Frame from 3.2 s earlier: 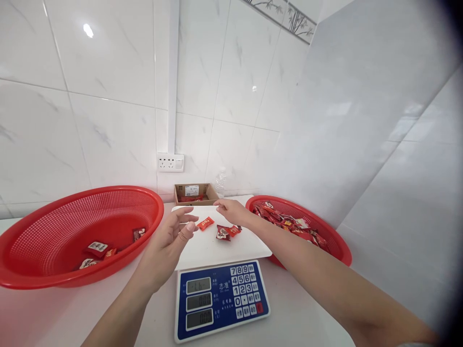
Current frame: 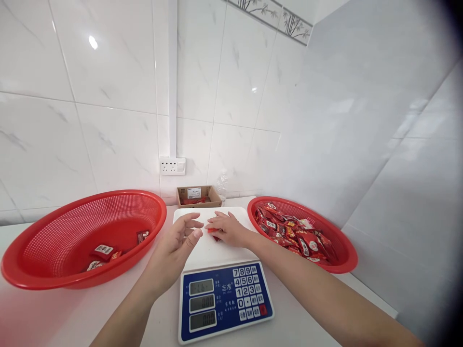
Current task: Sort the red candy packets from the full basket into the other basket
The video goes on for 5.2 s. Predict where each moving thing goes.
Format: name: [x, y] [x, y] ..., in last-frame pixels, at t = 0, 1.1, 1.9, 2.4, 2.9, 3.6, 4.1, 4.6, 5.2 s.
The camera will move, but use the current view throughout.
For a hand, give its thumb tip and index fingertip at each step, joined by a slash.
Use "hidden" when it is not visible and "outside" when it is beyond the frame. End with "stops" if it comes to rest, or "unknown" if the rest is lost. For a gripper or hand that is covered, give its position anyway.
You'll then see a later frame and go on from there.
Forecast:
red candy packet with yellow lettering: hidden hidden hidden hidden hidden [204, 229] [204, 224] [218, 218] [219, 223]
small orange-red candy packet: [212, 230] hidden [214, 218] stops
dark red candy packet with white label: [217, 238] [214, 237] [221, 229] stops
left hand: [199, 226]/[199, 215] [202, 227]/[202, 217] [201, 227]/[201, 216] [207, 233]/[205, 224] [205, 233]/[203, 221] [204, 228]/[209, 243] [204, 225]/[208, 235] [221, 216]/[221, 213] [221, 221]/[220, 228]
right hand: [212, 232]/[204, 232] [208, 250]/[197, 232] [247, 222]/[239, 216] [282, 233]/[279, 228] [287, 225]/[288, 222] [210, 225]/[206, 210] [207, 227]/[206, 224] [224, 218]/[219, 210] [226, 218]/[223, 223]

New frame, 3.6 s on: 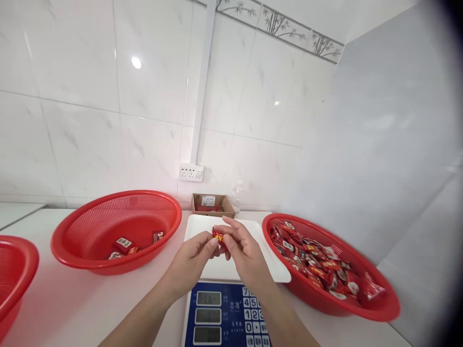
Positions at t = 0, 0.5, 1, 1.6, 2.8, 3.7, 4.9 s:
red candy packet with yellow lettering: [218, 237] [219, 232] [233, 228] [234, 233] [245, 239] [237, 244] [244, 246]
left hand: [219, 237]/[223, 253] [219, 233]/[221, 244] [237, 227]/[237, 224] [236, 232]/[234, 239] [241, 237]/[240, 247] [246, 241]/[240, 248] [241, 233]/[242, 256]
right hand: [225, 234]/[222, 218] [222, 236]/[220, 232] [239, 229]/[234, 221] [242, 229]/[237, 235] [254, 230]/[253, 239] [250, 234]/[247, 243] [251, 231]/[239, 252]

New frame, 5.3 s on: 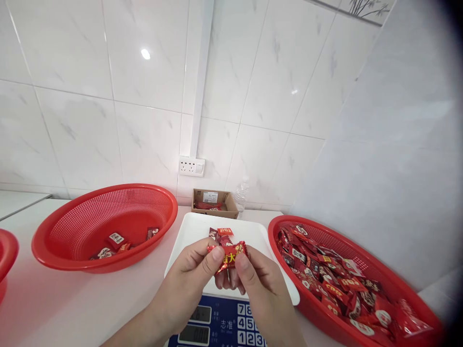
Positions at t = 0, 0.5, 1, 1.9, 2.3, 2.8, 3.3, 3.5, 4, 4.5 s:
red candy packet with yellow lettering: [229, 255] [226, 255] [232, 260] [223, 253] [225, 246] [218, 246] [224, 255] [230, 249] [230, 262] [227, 252]
left hand: [224, 244]/[226, 276] [228, 249]/[227, 280] [235, 255]/[234, 285] [223, 241]/[225, 268] [219, 236]/[223, 247] [223, 241]/[223, 244] [235, 265]/[227, 255] [233, 253]/[231, 256] [242, 264]/[238, 276] [235, 254]/[236, 270]
right hand: [237, 252]/[233, 286] [235, 250]/[230, 282] [241, 243]/[238, 279] [229, 243]/[223, 271] [225, 244]/[218, 254] [225, 248]/[217, 254] [231, 244]/[229, 256] [240, 239]/[235, 248] [238, 241]/[238, 260] [235, 243]/[236, 272]

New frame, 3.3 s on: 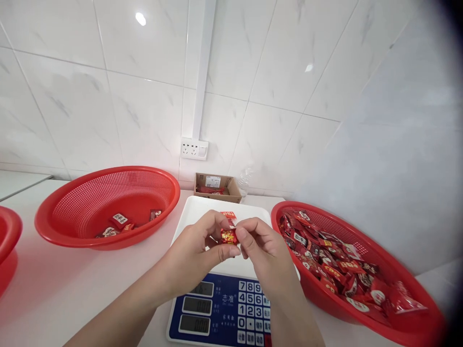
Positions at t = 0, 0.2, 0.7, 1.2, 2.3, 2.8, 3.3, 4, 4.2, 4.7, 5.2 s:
red candy packet with yellow lettering: [229, 236] [235, 231] [235, 243] [233, 234] [231, 237] [228, 239] [225, 218] [233, 232] [231, 245] [238, 244] [233, 242]
left hand: [241, 246]/[232, 236] [239, 235]/[237, 238] [248, 246]/[243, 257] [241, 235]/[242, 251] [228, 221]/[224, 252] [223, 215]/[214, 252] [222, 215]/[228, 220] [242, 237]/[243, 248] [245, 247]/[241, 259] [234, 231]/[235, 256] [237, 233]/[240, 260]
right hand: [237, 226]/[234, 238] [246, 221]/[240, 230] [245, 223]/[244, 241] [242, 225]/[242, 253] [237, 225]/[231, 255] [237, 232]/[224, 262] [234, 225]/[220, 234] [244, 224]/[241, 237] [239, 229]/[248, 256] [250, 224]/[243, 258] [242, 228]/[239, 255]

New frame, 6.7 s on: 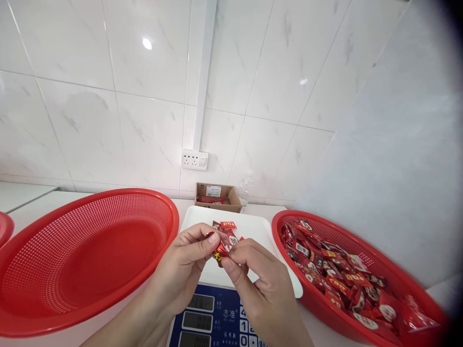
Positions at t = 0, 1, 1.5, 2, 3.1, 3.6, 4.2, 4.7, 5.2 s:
red candy packet with yellow lettering: [219, 251] [231, 251] [236, 252] [236, 256] [233, 245] [225, 233] [261, 258] stops
dark red candy packet with white label: [232, 239] [232, 239] [232, 239] [232, 239] [232, 239] [232, 239] [241, 247] [232, 241] hidden
left hand: [223, 234]/[220, 242] [229, 243]/[232, 245] [232, 253]/[234, 261] [232, 253]/[233, 256] [225, 234]/[228, 241] [229, 234]/[230, 237] [246, 263]/[243, 232] [232, 228]/[227, 226] [189, 220]/[183, 216]
right hand: [228, 257]/[229, 278] [238, 249]/[232, 257] [244, 253]/[239, 254] [245, 256]/[242, 258] [240, 243]/[236, 239] [231, 232]/[230, 239] [276, 223]/[268, 216] [326, 227]/[309, 219] [361, 231]/[337, 221]

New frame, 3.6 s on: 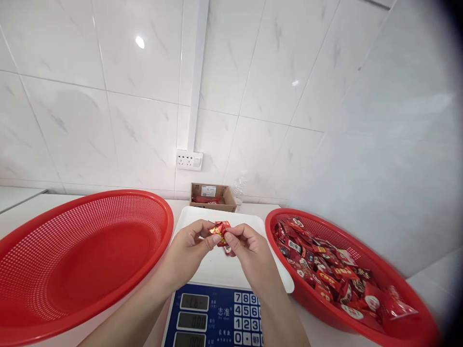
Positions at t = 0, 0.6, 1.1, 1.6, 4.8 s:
red candy packet with yellow lettering: [219, 232] [255, 256] stops
dark red candy packet with white label: [229, 250] [231, 244] [221, 238] hidden [137, 217]
left hand: [223, 234]/[224, 236] [240, 261]/[238, 231] [226, 227]/[222, 225] [184, 221]/[178, 217] [185, 205]/[183, 192]
right hand: [224, 231]/[223, 238] [268, 221]/[260, 215] [314, 224]/[299, 217] [345, 227]/[324, 218] [305, 234]/[295, 225]

